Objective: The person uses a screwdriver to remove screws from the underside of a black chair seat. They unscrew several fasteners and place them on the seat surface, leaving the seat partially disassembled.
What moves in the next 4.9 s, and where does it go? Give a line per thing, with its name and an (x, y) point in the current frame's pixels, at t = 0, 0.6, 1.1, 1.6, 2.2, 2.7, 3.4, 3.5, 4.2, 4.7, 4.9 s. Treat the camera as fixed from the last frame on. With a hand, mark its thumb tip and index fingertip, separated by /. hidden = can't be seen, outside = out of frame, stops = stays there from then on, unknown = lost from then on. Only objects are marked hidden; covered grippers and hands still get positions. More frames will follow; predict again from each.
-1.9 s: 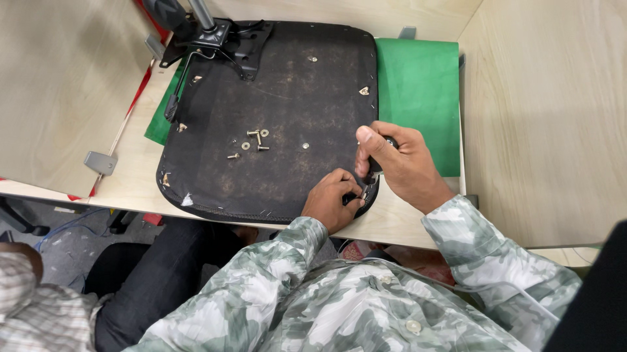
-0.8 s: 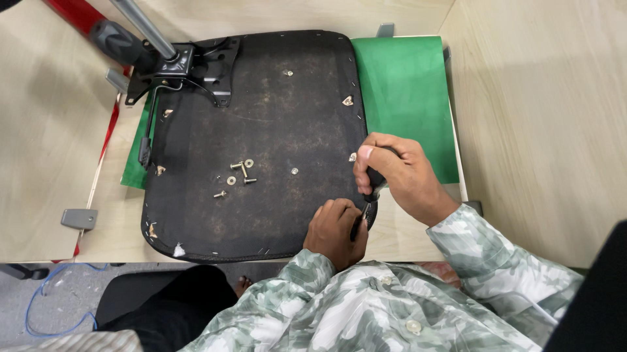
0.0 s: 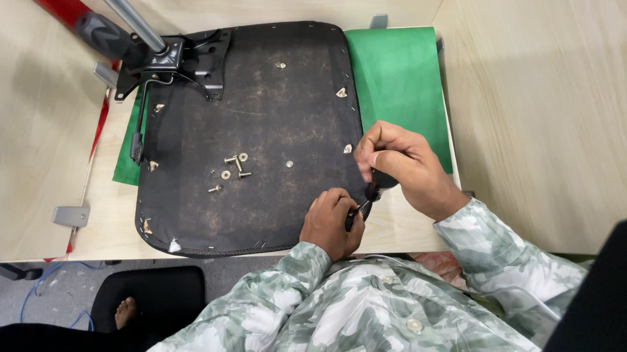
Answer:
black-handled screwdriver: (378, 183) (361, 196) (370, 187) (359, 193) (363, 189) (350, 190) (349, 182) (347, 194) (364, 190) (363, 179) (362, 178)
right hand: (371, 153)/(372, 165) (357, 177)/(351, 192) (355, 171)/(356, 185) (357, 177)/(345, 194) (346, 176)/(350, 196) (338, 181)/(333, 187) (322, 174)/(329, 191) (334, 170)/(326, 186) (360, 163)/(357, 175) (349, 148)/(352, 176) (363, 163)/(345, 174)

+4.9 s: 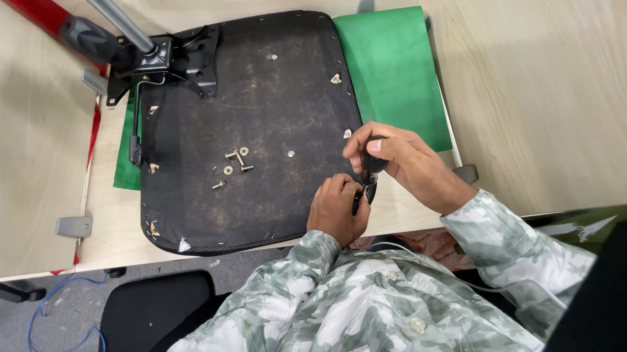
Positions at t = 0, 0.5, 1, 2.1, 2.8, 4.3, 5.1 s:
black-handled screwdriver: (372, 162) (364, 174) (363, 178) (376, 168) (376, 167) (367, 180) (359, 176)
right hand: (372, 147)/(354, 160) (359, 167)/(351, 176) (354, 180)/(344, 189) (357, 145)/(358, 159) (353, 147)/(362, 171) (368, 156)/(359, 175) (360, 150)/(344, 169)

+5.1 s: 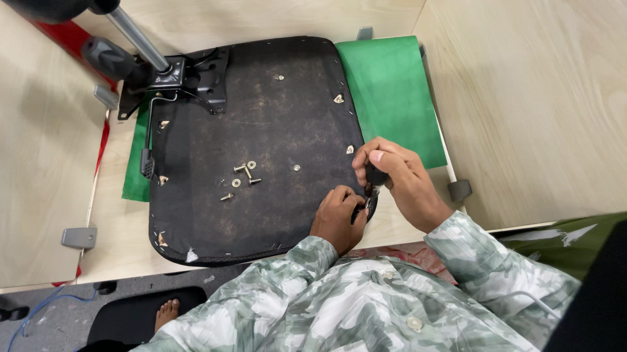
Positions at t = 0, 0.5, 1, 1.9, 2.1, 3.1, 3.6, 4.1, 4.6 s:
black-handled screwdriver: (375, 177) (388, 180) (381, 180) (388, 175) (379, 178) (384, 175) (382, 190) (382, 167) (379, 178)
left hand: (365, 213)/(362, 205) (364, 213)/(362, 206) (366, 214)/(362, 205) (365, 209)/(358, 203) (360, 208)/(354, 202) (368, 210)/(364, 203) (371, 211)/(369, 203) (371, 203)/(364, 196) (371, 204)/(363, 190)
right hand: (377, 153)/(361, 171) (382, 149)/(380, 162) (387, 162)/(362, 169) (390, 157)/(372, 171) (381, 162)/(373, 166) (394, 165)/(373, 169) (379, 173)/(360, 171) (391, 146)/(361, 159) (359, 174)/(363, 170)

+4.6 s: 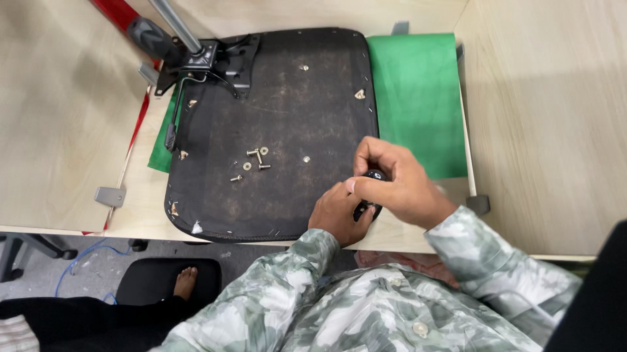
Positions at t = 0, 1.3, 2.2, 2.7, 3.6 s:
black-handled screwdriver: (374, 185) (375, 173) (391, 173) (387, 171) (389, 176)
right hand: (354, 178)/(360, 175) (364, 159)/(358, 168) (396, 151)/(390, 158) (387, 143)/(375, 162) (384, 157)/(380, 159)

